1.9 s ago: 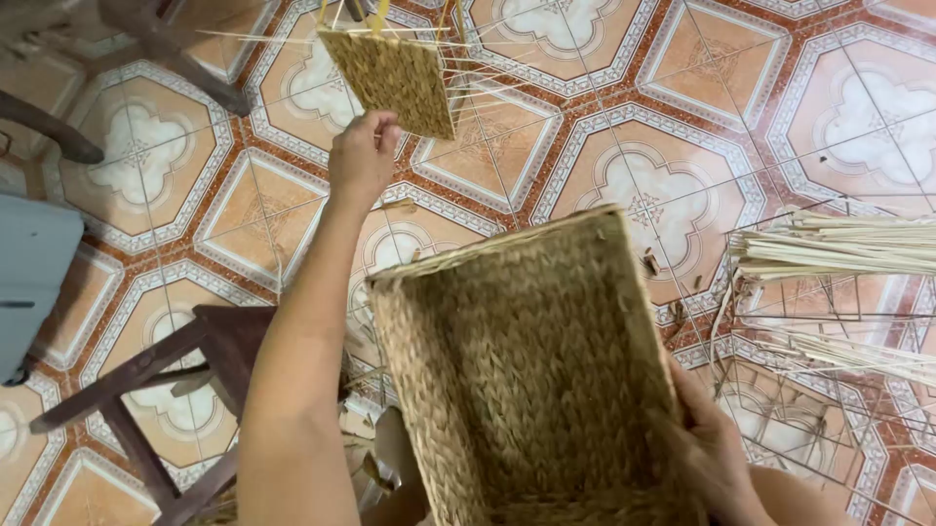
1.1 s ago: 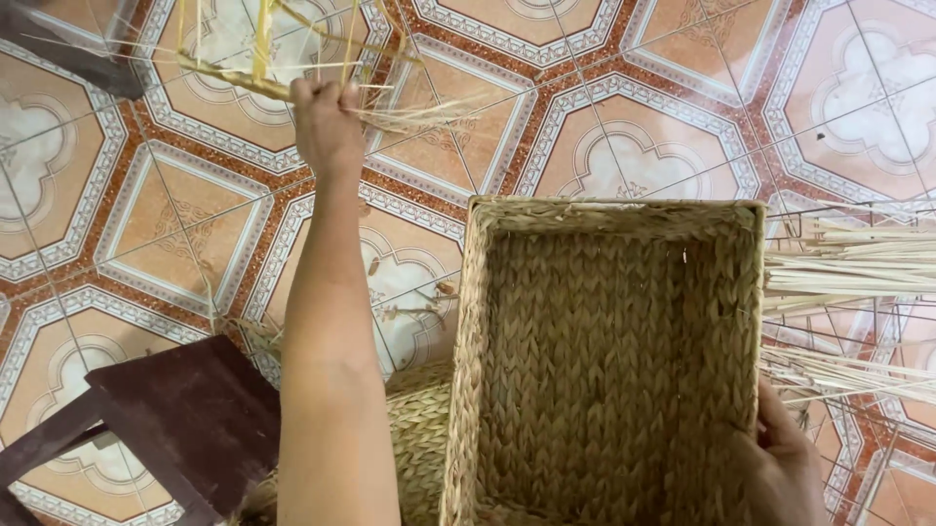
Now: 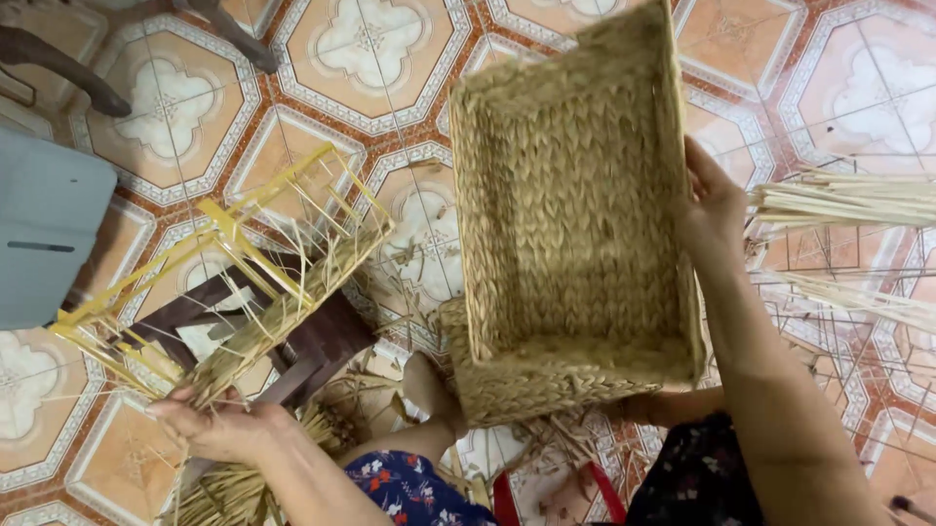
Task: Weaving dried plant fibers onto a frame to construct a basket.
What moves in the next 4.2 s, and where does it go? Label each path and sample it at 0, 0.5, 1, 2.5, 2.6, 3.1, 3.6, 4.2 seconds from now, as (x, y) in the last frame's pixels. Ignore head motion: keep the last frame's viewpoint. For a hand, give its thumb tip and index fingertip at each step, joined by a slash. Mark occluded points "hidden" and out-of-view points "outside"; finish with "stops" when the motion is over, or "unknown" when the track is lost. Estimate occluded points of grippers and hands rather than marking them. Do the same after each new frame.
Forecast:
yellow basket frame with woven base: (234, 285) (248, 295) (293, 265) (341, 265) (352, 273) (370, 304) (399, 331) (494, 398)
large rectangular woven basket: (570, 205) (574, 194) (608, 193) (630, 216) stops
narrow woven basket: (534, 383) (534, 383) (534, 383) (500, 341) (485, 350) (464, 409) (476, 325) (516, 304)
left hand: (148, 413)/(184, 402) (168, 395)/(199, 390) (184, 371)/(218, 372) (196, 374)/(227, 372) (203, 379)/(234, 375) (187, 411)/(224, 412) (172, 451)/(213, 456) (319, 469)/(351, 475)
right hand: (663, 196)/(686, 135) (573, 260)/(580, 234) (615, 130)/(619, 132) (610, 330)/(629, 332) (602, 319)/(608, 326) (534, 312)/(546, 293) (565, 322)/(559, 312) (594, 321)/(573, 302)

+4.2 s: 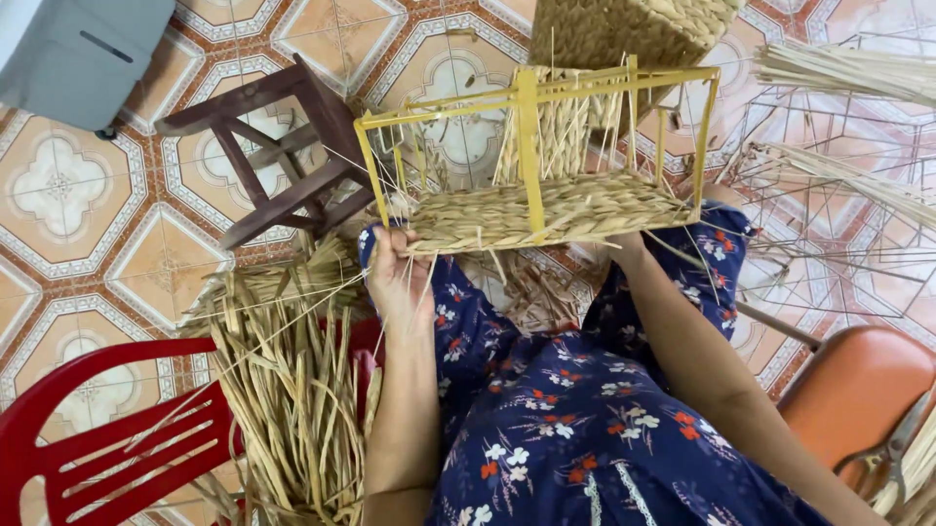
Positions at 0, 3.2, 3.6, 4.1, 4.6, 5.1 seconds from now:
yellow basket frame with woven base: (534, 168) (290, 218) (433, 247) (561, 222) (586, 171) (604, 190)
narrow woven basket: (556, 124) (524, 46) stops
dark brown plastic stool: (275, 153) (543, 211) (554, 242) (551, 182) (570, 224) (584, 205)
left hand: (371, 236)/(396, 247) (154, 436)/(182, 431) (229, 377)/(266, 382) (364, 298)/(387, 319) (408, 238)/(428, 264) (443, 211)/(457, 231)
right hand: (614, 199)/(596, 185) (588, 200)/(577, 208) (614, 181)/(602, 191) (606, 194)/(585, 196) (624, 244)/(627, 228) (790, 198)/(749, 170)

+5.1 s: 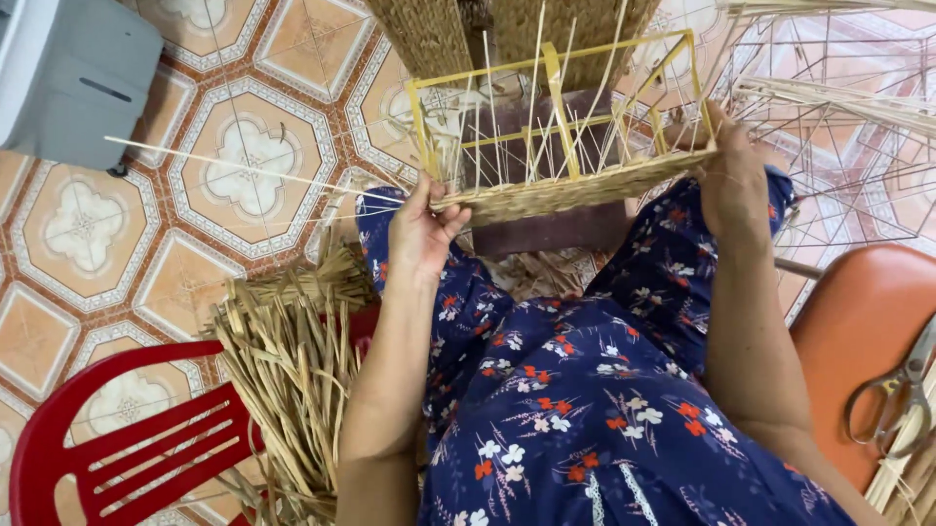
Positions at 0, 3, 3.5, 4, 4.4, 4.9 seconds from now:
yellow basket frame with woven base: (563, 139) (559, 153) (555, 152) (544, 142) (538, 148) (534, 170)
right hand: (744, 123)/(707, 104) (696, 127)/(685, 115) (698, 122)/(686, 115) (703, 115)/(691, 105) (705, 117)/(691, 111) (716, 125)/(709, 144)

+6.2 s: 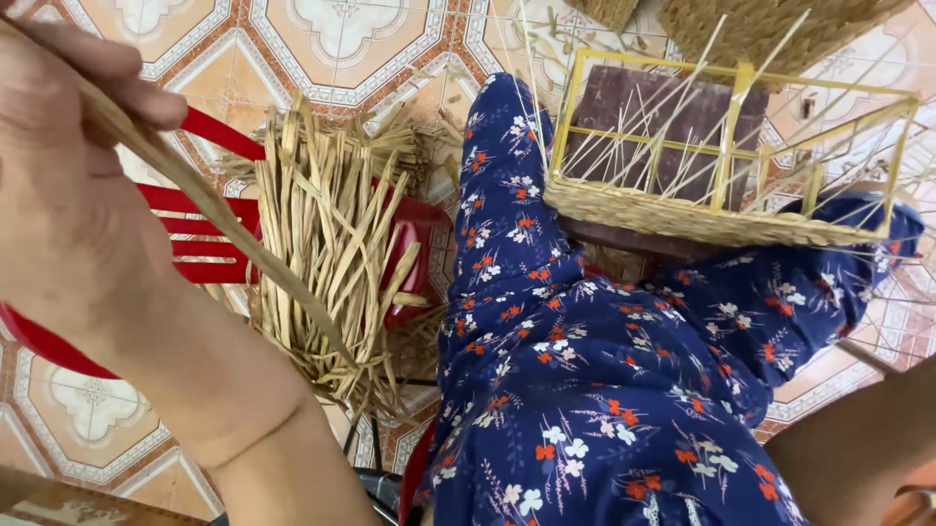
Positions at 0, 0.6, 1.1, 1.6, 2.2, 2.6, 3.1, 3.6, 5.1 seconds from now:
dried plant fiber strand: (219, 219) (719, 294) (649, 256) (600, 229) (567, 209) (565, 213) (596, 254) (577, 252) (608, 261)
left hand: (132, 81)/(143, 53) (533, 93)/(542, 63) (539, 183)/(541, 173) (542, 184)/(560, 175) (483, 180)/(475, 174) (454, 179)/(442, 173) (558, 209)/(541, 179) (502, 190)/(513, 187) (573, 215)/(575, 192)
right hand: (930, 308)/(917, 274) outside/(935, 179) (725, 305)/(728, 263) (636, 274)/(627, 241) (604, 233)/(620, 223) (601, 253)/(607, 241) (653, 333)/(644, 308) (633, 326)/(626, 310) (698, 218)/(682, 216)

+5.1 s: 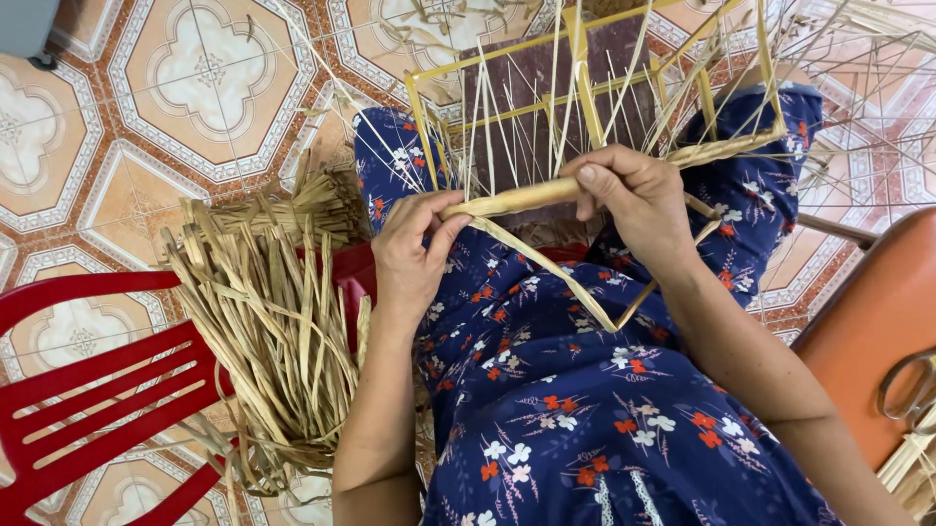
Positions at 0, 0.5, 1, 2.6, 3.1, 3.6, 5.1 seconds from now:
yellow basket frame with woven base: (592, 114) (589, 119) (589, 89) stops
dried plant fiber strand: (519, 245) (525, 256) (496, 234) (566, 217) (546, 217) (520, 207) (540, 211)
large metal scissors: (910, 387) (910, 387) (910, 387) hidden (698, 244) (528, 184) hidden
left hand: (467, 216)/(457, 194) (465, 219)/(447, 201) (410, 209)/(421, 196) (423, 163)/(416, 154) (411, 164)/(421, 166) (427, 165)/(431, 172) (432, 176)/(420, 166)
right hand: (586, 170)/(571, 173) (571, 235)/(556, 224) (551, 282)/(550, 269) unknown

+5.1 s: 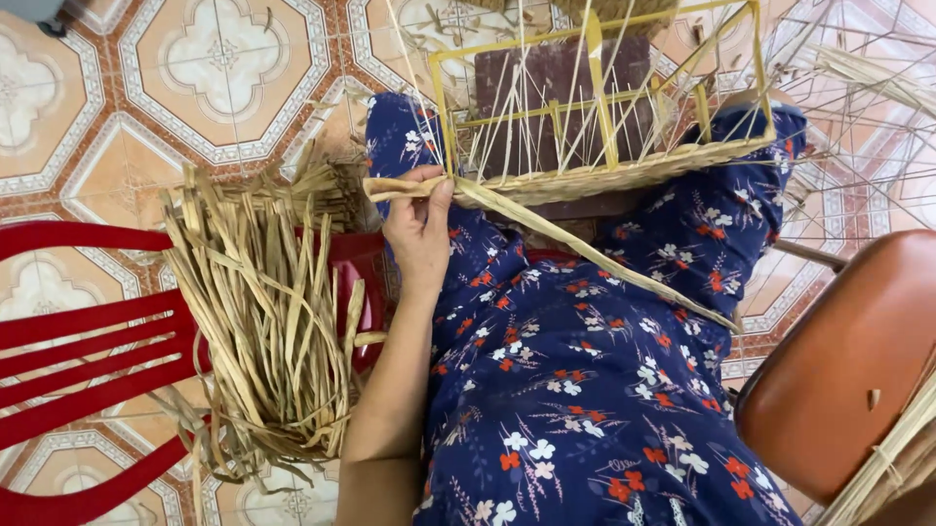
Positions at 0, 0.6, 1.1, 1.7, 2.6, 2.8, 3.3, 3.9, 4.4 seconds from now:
yellow basket frame with woven base: (603, 114) (603, 114) (603, 114) (613, 113) (611, 119) (609, 112) (612, 111) (611, 125) (622, 122)
dried plant fiber strand: (548, 229) (532, 224) (500, 206) (539, 210) (501, 217) (528, 216) (537, 207) (478, 205) (531, 220)
left hand: (448, 185)/(437, 173) (440, 185)/(441, 186) (414, 191)/(420, 194) (541, 216)/(535, 185) (428, 201)/(427, 196) (500, 206)/(489, 190) (477, 195)/(470, 169) (464, 177)/(466, 173) (494, 208)/(499, 191)
right hand: (818, 265)/(847, 236) (608, 257)/(612, 220) (526, 233)/(535, 223) (548, 221)/(551, 180) (541, 251)/(541, 230) (546, 240)/(552, 189) (596, 190)/(580, 176) (505, 198)/(491, 171) (569, 212)/(574, 201)

